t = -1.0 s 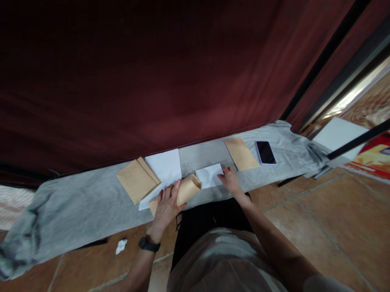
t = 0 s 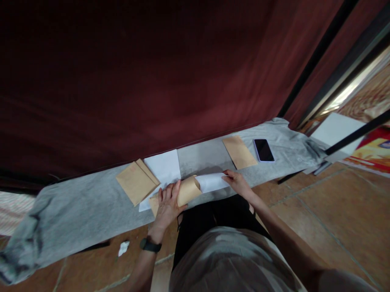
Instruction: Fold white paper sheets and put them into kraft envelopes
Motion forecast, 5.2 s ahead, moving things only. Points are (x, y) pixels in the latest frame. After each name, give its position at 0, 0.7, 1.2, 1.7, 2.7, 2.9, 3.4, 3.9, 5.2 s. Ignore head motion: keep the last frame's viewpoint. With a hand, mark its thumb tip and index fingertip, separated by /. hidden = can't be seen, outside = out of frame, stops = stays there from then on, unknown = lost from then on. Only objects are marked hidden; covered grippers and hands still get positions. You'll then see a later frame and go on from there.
kraft envelope: (176, 195) (191, 189) (193, 186) (205, 166) stops
left hand: (183, 202)/(179, 181) (197, 198)/(195, 175) (197, 194)/(199, 174) (210, 186)/(202, 178) (201, 187)/(198, 178) (203, 184)/(203, 175) (205, 180)/(207, 174) (212, 156)/(213, 149) (214, 187)/(218, 177)
right hand: (223, 177)/(222, 179) (212, 181)/(209, 183) (216, 181)/(216, 174) (218, 176)/(218, 174) (220, 185)/(215, 178) (219, 185)/(215, 179) (217, 185)/(214, 178) (218, 184)/(213, 176) (221, 181)/(215, 177)

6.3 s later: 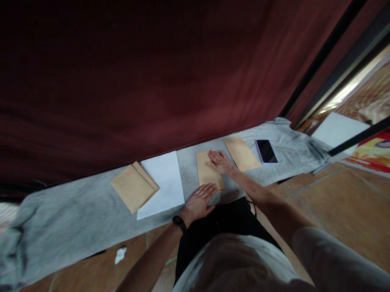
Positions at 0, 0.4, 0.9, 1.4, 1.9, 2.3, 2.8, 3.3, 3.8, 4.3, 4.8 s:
left hand: (214, 207)/(218, 190) (214, 207)/(218, 190) (214, 207)/(217, 191) (213, 207)/(218, 190) (214, 207)/(218, 190) (214, 203)/(216, 189) (208, 173)/(209, 165) (210, 184)/(211, 173) (207, 192)/(208, 181) (204, 190)/(204, 181) unknown
right hand: (209, 165)/(208, 155) (203, 175)/(197, 167) (207, 184)/(200, 179) (210, 165)/(207, 157) (215, 185)/(211, 175) (221, 199)/(214, 187) (221, 201)/(214, 187) (221, 202)/(214, 188) (221, 200)/(215, 188) (222, 179)/(220, 174) (217, 173)/(217, 171)

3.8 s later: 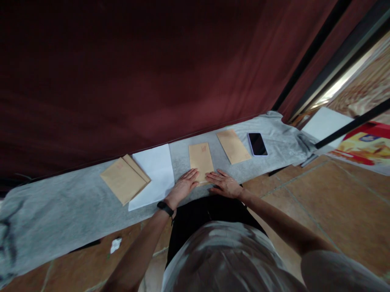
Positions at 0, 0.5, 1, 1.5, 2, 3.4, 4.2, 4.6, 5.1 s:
right hand: (212, 191)/(206, 180) (213, 172)/(212, 166) (208, 166)/(208, 164) (209, 168)/(209, 168) (212, 165)/(209, 163) (211, 184)/(206, 174) (211, 181)/(207, 177) (204, 196)/(200, 185) (214, 192)/(209, 182)

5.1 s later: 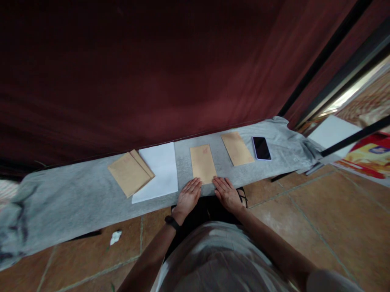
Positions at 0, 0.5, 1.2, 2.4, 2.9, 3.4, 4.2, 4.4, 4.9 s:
left hand: (200, 190)/(203, 183) (213, 193)/(212, 181) (201, 194)/(201, 182) (200, 180)/(199, 181) (206, 177)/(203, 174) (198, 182)/(196, 174) (212, 157)/(212, 150) (213, 159)/(212, 151) (212, 173)/(214, 163)
right hand: (215, 192)/(211, 181) (217, 191)/(212, 181) (211, 193)/(208, 182) (212, 188)/(211, 178) (214, 175)/(213, 181) (212, 186)/(209, 185) (214, 191)/(208, 181) stops

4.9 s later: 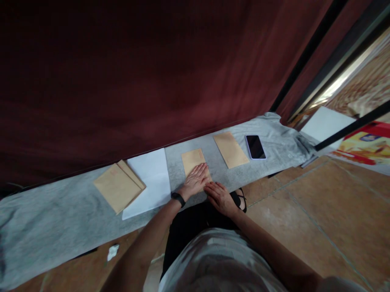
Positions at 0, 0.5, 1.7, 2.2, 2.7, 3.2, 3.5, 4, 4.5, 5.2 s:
left hand: (207, 179)/(208, 167) (210, 197)/(211, 182) (209, 207)/(210, 190) unknown
right hand: (209, 198)/(203, 189) (215, 196)/(207, 192) (202, 168)/(198, 160) (205, 176)/(201, 167) (212, 198)/(205, 186) (212, 197)/(206, 186) (212, 197)/(206, 186) (211, 198)/(205, 189) (212, 198)/(205, 188) (207, 191)/(204, 180)

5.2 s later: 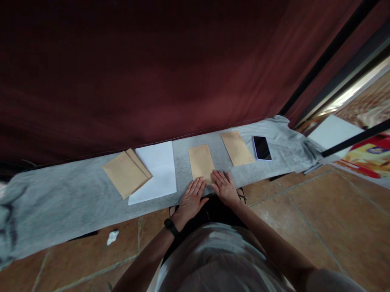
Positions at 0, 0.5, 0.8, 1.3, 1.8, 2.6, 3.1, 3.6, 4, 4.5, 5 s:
left hand: (207, 198)/(206, 183) (207, 199)/(206, 182) (207, 199)/(206, 183) (208, 199)/(206, 184) (208, 201)/(207, 184) (206, 201)/(208, 184) (206, 200)/(208, 184) (206, 199)/(204, 184) (213, 182)/(212, 169) (212, 170)/(212, 161) (206, 195)/(212, 183)
right hand: (211, 186)/(209, 174) (206, 176)/(204, 165) (204, 168)/(205, 158) (196, 167)/(198, 157) (200, 168)/(202, 158) (211, 181)/(211, 169) (214, 195)/(211, 182) (216, 196)/(213, 184) stops

